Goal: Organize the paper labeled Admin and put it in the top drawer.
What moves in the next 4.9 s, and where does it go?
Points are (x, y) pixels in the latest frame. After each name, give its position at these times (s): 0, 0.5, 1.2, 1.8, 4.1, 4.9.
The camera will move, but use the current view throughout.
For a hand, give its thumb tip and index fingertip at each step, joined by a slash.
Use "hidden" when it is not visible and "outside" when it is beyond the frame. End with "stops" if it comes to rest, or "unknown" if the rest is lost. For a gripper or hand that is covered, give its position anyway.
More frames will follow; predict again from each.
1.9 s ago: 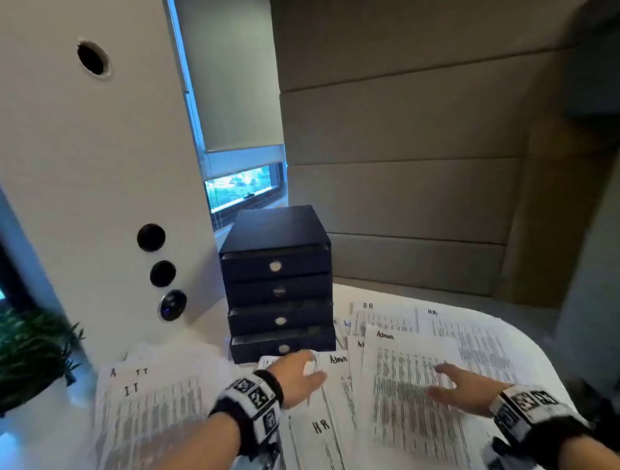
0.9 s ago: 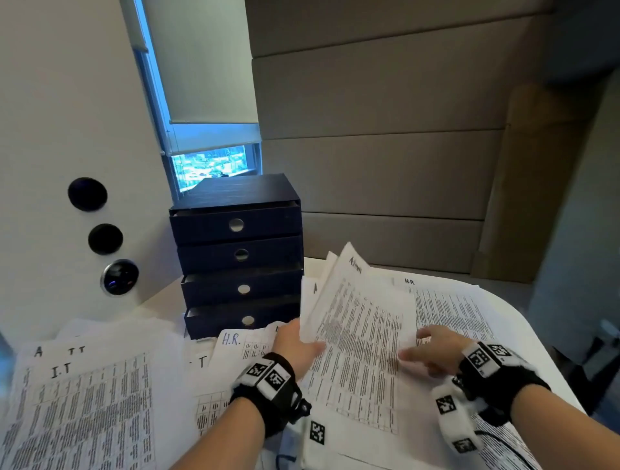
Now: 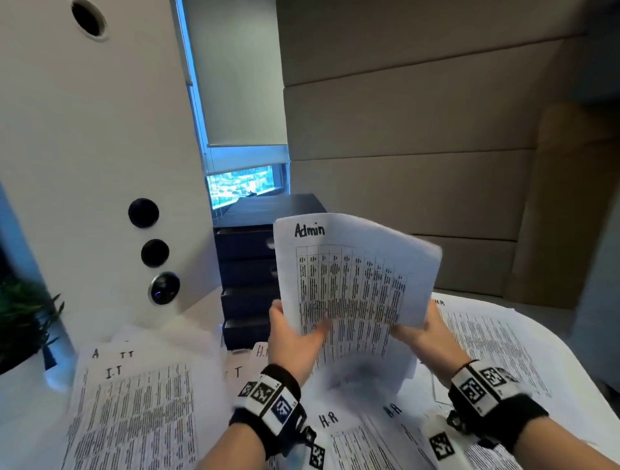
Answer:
paper stack labeled Admin: (352, 300) (382, 319) (396, 341) (408, 343) (341, 274) (302, 311)
left hand: (331, 316)/(297, 298) (333, 304)/(340, 304) (358, 329)/(362, 331) (374, 331)/(369, 328) (279, 256)/(278, 252) (275, 290)/(235, 263)
right hand: (384, 325)/(396, 297) (460, 324)/(465, 317) (456, 334)/(485, 339) (444, 320)/(453, 336) (363, 246)/(376, 245) (329, 276)/(360, 245)

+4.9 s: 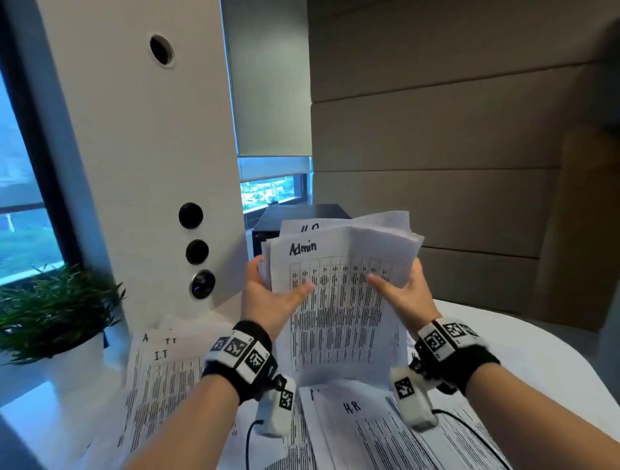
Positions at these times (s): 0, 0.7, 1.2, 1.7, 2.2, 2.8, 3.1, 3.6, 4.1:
paper stack labeled Admin: (339, 305) (333, 297) (330, 280) (305, 302) (293, 265) (235, 254) (245, 261) (265, 263) (311, 201)
navy drawer with round pull: hidden hidden hidden hidden hidden (318, 243) (320, 244) (313, 253) (304, 266)
left hand: (315, 287)/(279, 263) (321, 315)/(290, 298) (313, 297)/(286, 288) (266, 260)/(256, 253) (255, 276)/(252, 268) (196, 268)/(194, 260) (200, 273)/(200, 266) (221, 272)/(221, 261) (245, 211)/(258, 217)
right hand: (363, 277)/(389, 251) (386, 285)/(376, 292) (363, 303)/(377, 285) (352, 325)/(358, 304) (361, 289)/(360, 286) (333, 247)/(331, 237) (331, 242)/(330, 238) (330, 263)/(308, 229) (357, 206)/(351, 172)

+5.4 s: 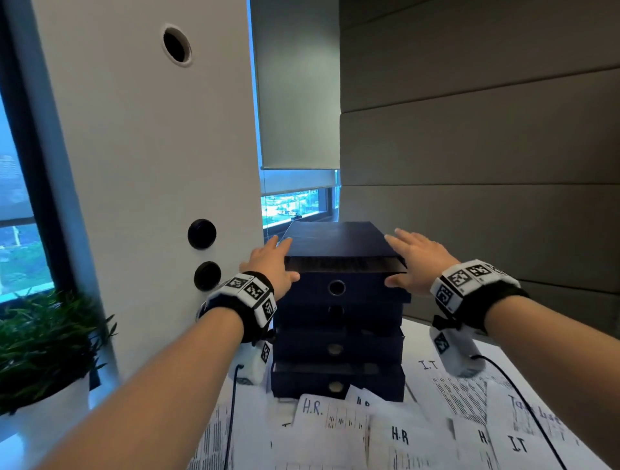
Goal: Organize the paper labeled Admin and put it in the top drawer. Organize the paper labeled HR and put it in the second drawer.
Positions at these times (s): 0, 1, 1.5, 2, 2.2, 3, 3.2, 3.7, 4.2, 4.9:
paper stack labeled HR: hidden outside outside outside outside outside outside outside outside (440, 453)
left hand: (297, 274)/(288, 239) (359, 412)/(339, 404) outside/(358, 445) outside/(400, 459) outside/(386, 443) outside/(363, 445) outside/(364, 444) outside/(392, 454) outside/(394, 456) (358, 369)/(346, 348)
right hand: (385, 279)/(387, 232) (521, 459)/(519, 406) outside outside/(519, 461) outside outside/(485, 413) outside/(546, 438) outside/(549, 448) outside (604, 330)/(606, 327)

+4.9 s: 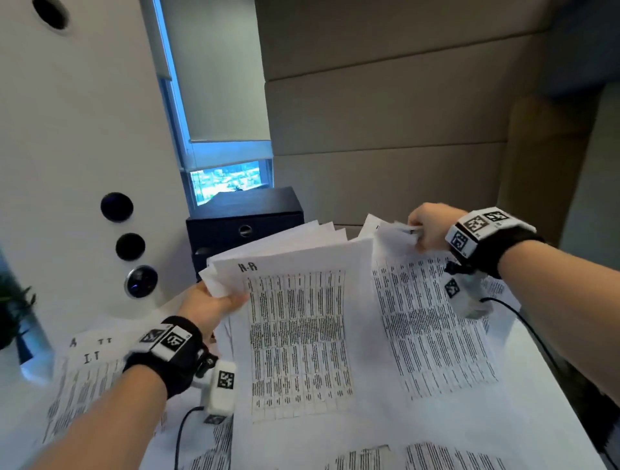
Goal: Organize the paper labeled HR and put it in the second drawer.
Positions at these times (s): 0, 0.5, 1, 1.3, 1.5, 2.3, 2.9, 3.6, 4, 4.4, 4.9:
paper stack labeled HR: (305, 339) (280, 322) (271, 303) (251, 290) (253, 272) (273, 311) (326, 312) (318, 320) (317, 326) (316, 320) (299, 255)
left hand: (250, 295)/(242, 282) (222, 271)/(223, 256) (244, 231)/(228, 223) (202, 226)/(185, 230) (205, 215)/(187, 201) (243, 285)/(238, 277) (290, 286)/(283, 280) (285, 303)/(284, 295) (284, 306)/(282, 296) (282, 300)/(280, 292) (256, 237)/(251, 230)
right hand: (420, 244)/(418, 241) (344, 183)/(343, 178) (287, 169)/(286, 139) (322, 226)/(346, 195) (300, 242)/(307, 223) (316, 280)/(316, 262) (413, 346)/(430, 314) (366, 306)/(366, 283) (372, 313)/(391, 311) (382, 282)/(380, 282) (364, 181)/(350, 190)

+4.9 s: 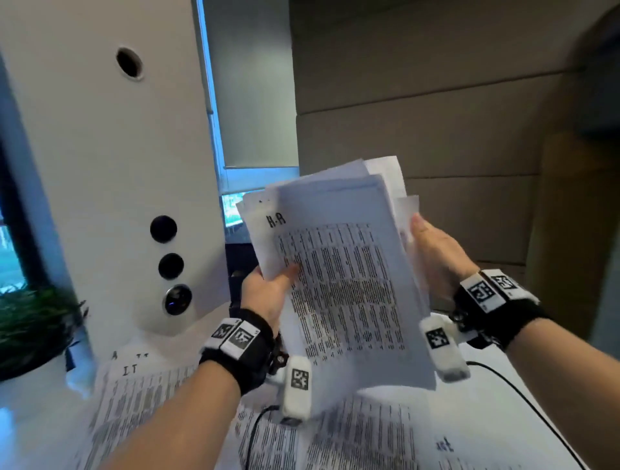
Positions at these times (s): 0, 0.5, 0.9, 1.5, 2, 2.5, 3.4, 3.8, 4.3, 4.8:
paper stack labeled HR: (339, 286) (310, 333) (308, 349) (289, 392) (264, 273) (284, 249) (262, 221) (262, 277) (261, 274) (265, 277)
navy drawer with round pull: (272, 287) (272, 287) (272, 287) (272, 287) (272, 287) (272, 287) (281, 297) stops
left hand: (296, 266)/(292, 259) (284, 317)/(239, 303) (275, 348)/(257, 329) (229, 380)/(241, 366) (207, 289)/(214, 285) (226, 260)/(249, 269) (275, 315)/(286, 305) (275, 324)/(286, 310) (272, 321)/(286, 309) (264, 312)/(278, 303)
right hand: (405, 216)/(388, 224) (358, 329)/(371, 296) (362, 350)/(345, 334) (355, 382)/(344, 360) (306, 324)/(305, 272) (353, 246)/(350, 248) (327, 182)/(310, 186) (317, 263)/(308, 269) (293, 282)/(284, 274) (290, 294)/(301, 298)

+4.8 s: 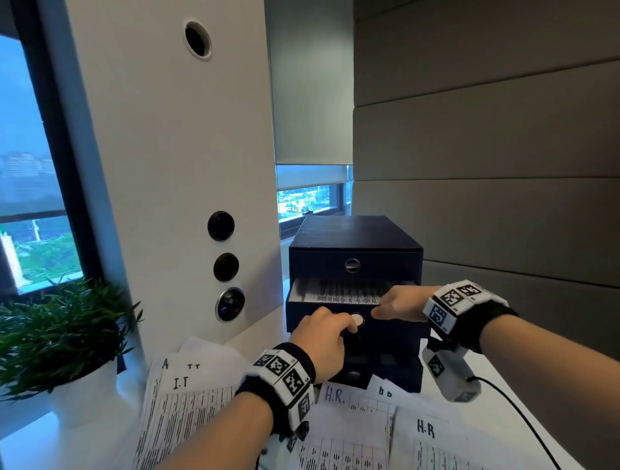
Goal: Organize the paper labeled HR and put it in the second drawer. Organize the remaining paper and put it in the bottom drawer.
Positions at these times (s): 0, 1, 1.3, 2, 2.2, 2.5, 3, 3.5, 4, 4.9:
pile of mixed-label papers: (392, 438) (392, 438) (392, 438) (392, 438) outside outside outside outside outside outside
navy drawer with round pull: (356, 320) (353, 293) stops
left hand: (340, 335)/(356, 325) (312, 284)/(310, 247) (307, 290)/(308, 244) outside outside outside outside/(336, 429) outside/(342, 411) outside/(360, 438) outside/(354, 393)
right hand: (372, 315)/(383, 320) (391, 291)/(386, 243) (399, 292)/(389, 250) outside outside outside outside (542, 466)/(553, 463) outside outside

